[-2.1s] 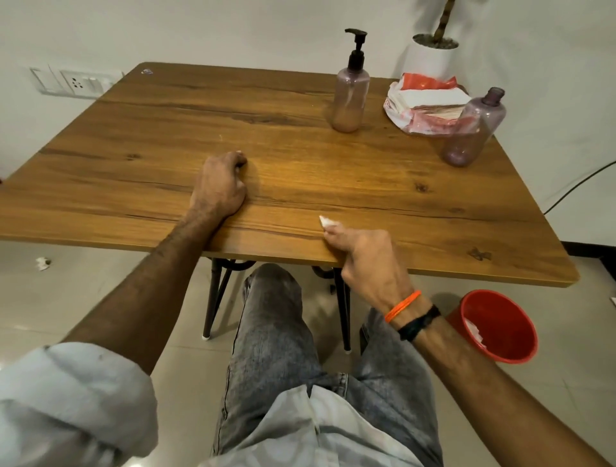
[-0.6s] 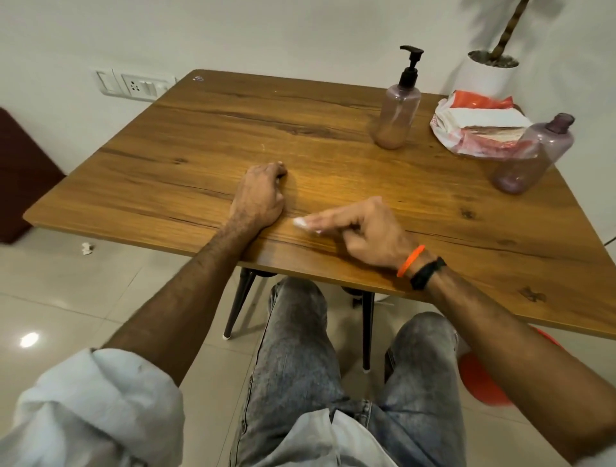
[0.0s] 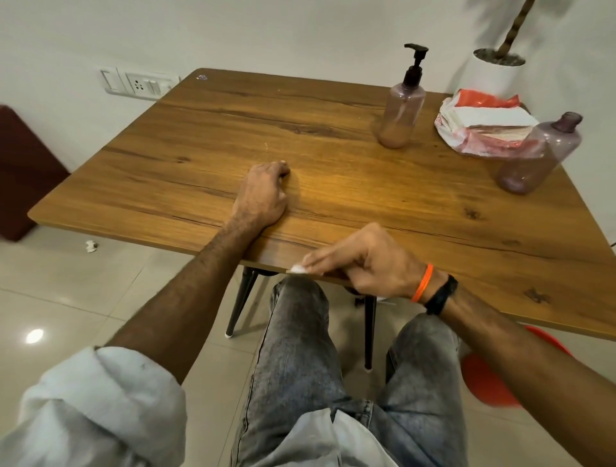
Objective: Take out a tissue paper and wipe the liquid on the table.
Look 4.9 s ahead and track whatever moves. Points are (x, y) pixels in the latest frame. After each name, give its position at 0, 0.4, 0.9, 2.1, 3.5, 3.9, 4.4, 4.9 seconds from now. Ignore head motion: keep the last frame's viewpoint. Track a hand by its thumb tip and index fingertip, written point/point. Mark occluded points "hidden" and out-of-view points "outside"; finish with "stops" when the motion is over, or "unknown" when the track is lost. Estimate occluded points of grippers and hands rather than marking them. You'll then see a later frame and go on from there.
small white tissue: (298, 269) (288, 269) (308, 245) (350, 277) (325, 171) (320, 159) (290, 217) (326, 165)
right hand: (347, 267)/(309, 263) (335, 281)/(298, 277) (344, 267)/(313, 254) (392, 298)/(361, 280) (353, 193)/(325, 180) (354, 175)/(325, 161) (330, 228)/(297, 226) (356, 183)/(328, 173)

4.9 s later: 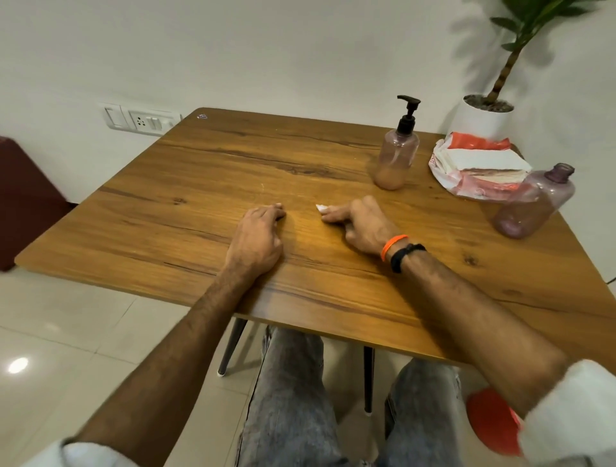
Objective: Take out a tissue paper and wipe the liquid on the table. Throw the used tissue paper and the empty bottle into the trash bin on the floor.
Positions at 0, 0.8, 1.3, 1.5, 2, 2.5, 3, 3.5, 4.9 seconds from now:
small white tissue: (322, 208) (331, 236) (382, 207) (336, 259) (398, 212) (395, 221) (330, 291) (378, 242) outside
left hand: (274, 229)/(282, 210) (274, 226)/(282, 211) (276, 226)/(284, 209) (276, 227)/(283, 211) (278, 226)/(283, 210) (279, 227)/(284, 209) (280, 226)/(285, 210) (340, 223)/(337, 209) outside
right hand: (352, 226)/(324, 216) (363, 256)/(332, 243) (402, 230)/(378, 213) (368, 286)/(336, 268) (419, 240)/(396, 218) (424, 245)/(398, 225) (365, 306)/(336, 292) (384, 251)/(378, 232) outside

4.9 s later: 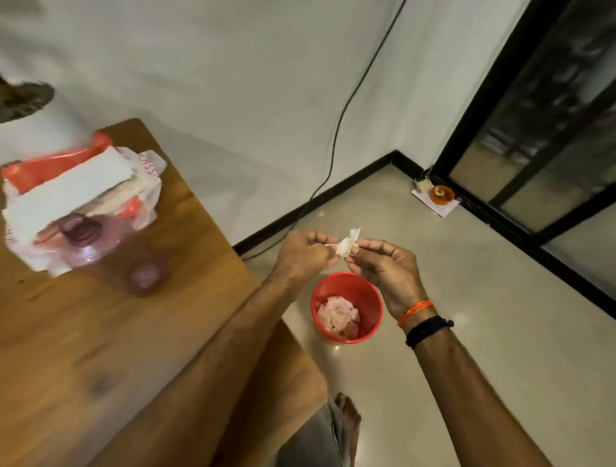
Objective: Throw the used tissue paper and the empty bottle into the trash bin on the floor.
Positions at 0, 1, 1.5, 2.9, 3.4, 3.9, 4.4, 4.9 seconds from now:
empty purple bottle without cap: (114, 253) (114, 253) (114, 253) (235, 205) (363, 271) (351, 304) hidden hidden
left hand: (331, 254)/(338, 245) (362, 295)/(357, 293) (341, 251)/(335, 236) (215, 203)/(210, 171) (368, 262)/(363, 258) (344, 300)/(342, 296) (333, 271)/(334, 257) (192, 231)/(187, 212)
right hand: (354, 254)/(353, 246) (375, 304)/(373, 297) (365, 264)/(361, 245) (239, 222)/(243, 180) (371, 284)/(366, 264) (365, 313)/(363, 295) (364, 285)/(362, 267) (240, 244)/(242, 206)

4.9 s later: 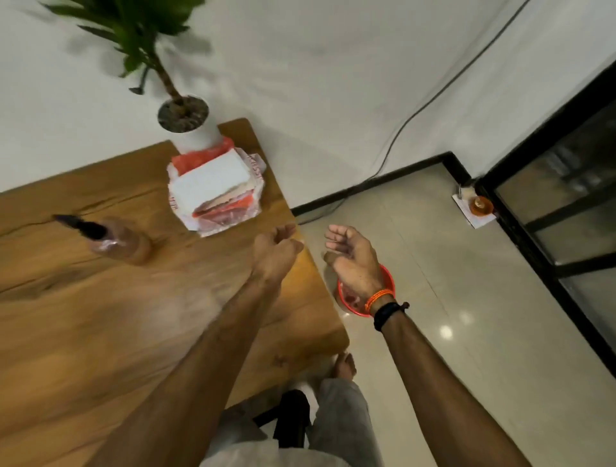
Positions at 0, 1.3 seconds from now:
purple bottle with black pump: (117, 240) (91, 229)
left hand: (300, 243)/(296, 228) (100, 242)/(84, 229)
right hand: (323, 255)/(327, 230) (123, 251)/(113, 217)

